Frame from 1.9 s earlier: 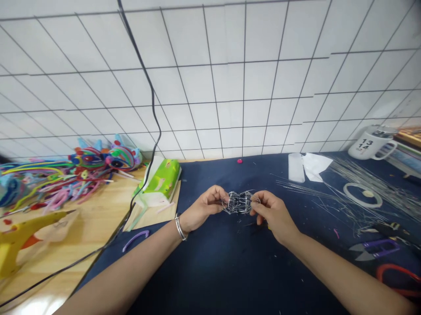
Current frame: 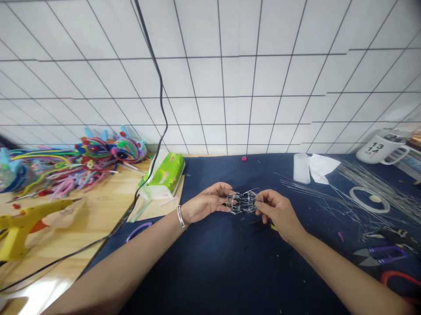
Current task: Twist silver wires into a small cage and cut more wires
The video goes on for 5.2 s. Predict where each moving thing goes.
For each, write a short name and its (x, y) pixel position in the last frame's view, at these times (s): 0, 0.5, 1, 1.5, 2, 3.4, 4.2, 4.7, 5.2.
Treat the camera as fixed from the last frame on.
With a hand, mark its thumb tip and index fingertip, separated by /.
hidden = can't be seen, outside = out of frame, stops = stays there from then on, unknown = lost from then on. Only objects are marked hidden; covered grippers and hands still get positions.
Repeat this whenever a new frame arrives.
left hand: (224, 202)/(231, 189) (230, 206)/(233, 196) (232, 202)/(233, 197) (228, 204)/(228, 199) (227, 202)/(228, 199) (227, 207)/(232, 208) (227, 203)/(229, 201) (225, 201)/(231, 204) (225, 203)/(230, 205)
right hand: (259, 203)/(257, 202) (257, 203)/(256, 204) (256, 202)/(256, 202) (255, 204)/(257, 205) (245, 222)/(257, 187) (259, 215)/(250, 202) (260, 209)/(257, 205) (258, 209)/(259, 195) (253, 220)/(255, 193)

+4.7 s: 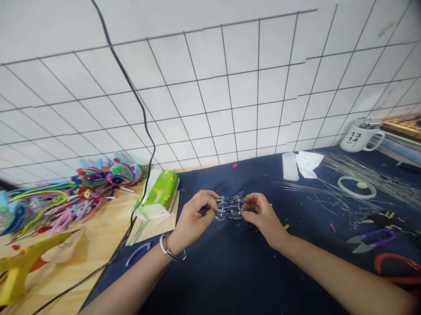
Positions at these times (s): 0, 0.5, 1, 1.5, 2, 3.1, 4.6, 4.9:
small silver wire cage: (230, 207) (230, 209) (230, 210) (229, 210) (225, 212) (231, 211) (233, 217) (233, 217)
left hand: (213, 210)/(218, 212) (213, 211)/(217, 212) (217, 212)/(220, 213) (212, 212)/(216, 214) (211, 208)/(213, 209) (218, 212)/(218, 215) (216, 216)/(223, 216) (218, 217)/(223, 217)
right hand: (246, 212)/(247, 199) (242, 224)/(241, 198) (245, 218)/(246, 202) (248, 214)/(247, 198) (247, 215)/(242, 209) (245, 209)/(237, 210) (233, 238)/(236, 193) (238, 229)/(233, 205)

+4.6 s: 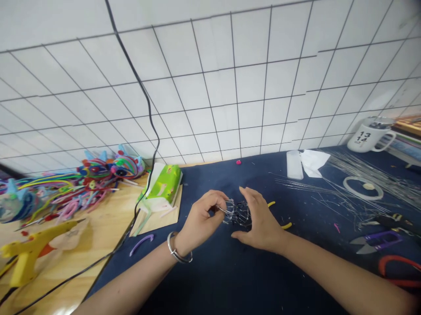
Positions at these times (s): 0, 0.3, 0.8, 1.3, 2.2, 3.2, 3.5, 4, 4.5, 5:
small silver wire cage: (237, 213) (237, 214) (231, 200) (216, 190) (224, 206) (238, 185) (236, 190) (243, 191) (250, 184) (240, 191)
left hand: (220, 212)/(227, 211) (222, 212)/(227, 213) (215, 197)/(221, 195) (192, 188)/(199, 185) (203, 216)/(216, 222) (205, 195)/(208, 184) (212, 203)/(221, 200) (225, 216)/(238, 209) (225, 200)/(227, 197) (222, 197)/(224, 194)
right hand: (236, 234)/(241, 190) (242, 225)/(237, 201) (235, 219)/(233, 188) (217, 206)/(222, 175) (216, 220)/(215, 183) (243, 186)/(215, 196) (237, 194)/(220, 195) (234, 199)/(225, 188) (244, 188)/(246, 183) (246, 188)/(245, 189)

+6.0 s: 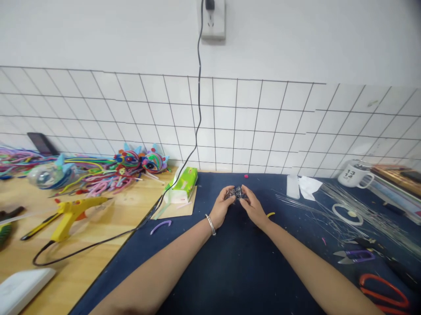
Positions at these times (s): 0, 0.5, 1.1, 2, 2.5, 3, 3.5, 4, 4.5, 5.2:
small silver wire cage: (237, 193) (236, 198) (236, 200) (241, 199) (234, 175) (238, 178) (236, 178) (240, 179) (236, 181) (236, 181)
bundle of straight silver wires: (298, 204) (298, 204) (298, 204) (298, 204) (298, 204) (298, 204) (298, 204) (298, 204) (293, 201) (333, 191)
left hand: (236, 197)/(235, 187) (231, 193)/(240, 188) (224, 193)/(231, 192) (237, 198)/(240, 191) (236, 173)/(236, 168) (234, 174)/(230, 167) (231, 176)/(230, 171) (238, 184)/(242, 175) (228, 178)/(232, 167) (224, 175)/(225, 170)
right hand: (243, 200)/(243, 186) (236, 205)/(237, 189) (241, 209)/(242, 193) (240, 206)/(241, 190) (252, 209)/(250, 195) (316, 201)/(315, 197) (318, 201)/(314, 198) (308, 209)/(305, 205) (315, 211)/(309, 209) (340, 190)/(338, 186)

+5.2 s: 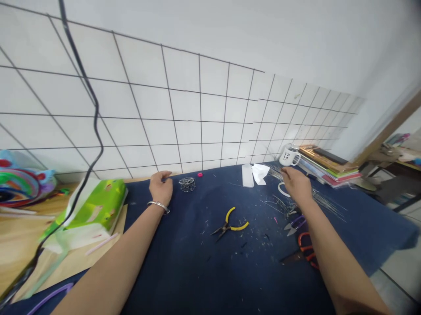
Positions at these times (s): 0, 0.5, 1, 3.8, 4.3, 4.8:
bundle of straight silver wires: (280, 175) (333, 137) (321, 137) (216, 168) stops
bundle of straight silver wires: hidden hidden hidden (292, 174) (291, 172) (291, 143)
left hand: (169, 180)/(171, 173) (171, 179)/(173, 174) (173, 179)/(175, 174) (222, 197)/(226, 197) stops
right hand: (284, 174)/(282, 170) (321, 161)/(313, 159) (297, 159)/(280, 160) (297, 173)/(297, 170) (289, 169)/(290, 169) (294, 153)/(294, 153)

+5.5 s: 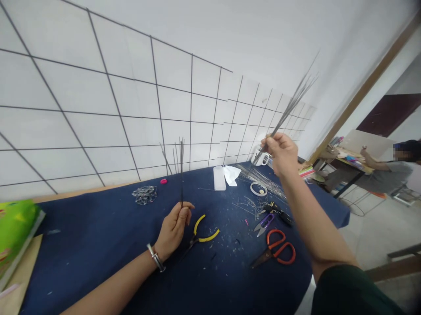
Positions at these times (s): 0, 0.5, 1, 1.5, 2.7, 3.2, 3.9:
small silver wire cage: (145, 194) (145, 194) (145, 194) (145, 194) (142, 191) (135, 205) (138, 213)
bundle of straight silver wires: (182, 175) (181, 171) (122, 186) (57, 245) (44, 222) (31, 223) (41, 221)
bundle of straight silver wires: (289, 108) (231, 152) (142, 182) hidden hidden hidden hidden
left hand: (187, 210)/(193, 208) (187, 207)/(197, 205) (144, 241)/(155, 232) (117, 279)/(133, 263) (91, 268)/(114, 264) (83, 268)/(108, 263) (90, 267)/(111, 264)
right hand: (268, 141)/(268, 138) (219, 185)/(216, 183) (140, 227)/(138, 222) (99, 288)/(70, 285) (148, 195)/(146, 189) (142, 195)/(144, 188) (139, 217)/(135, 211)

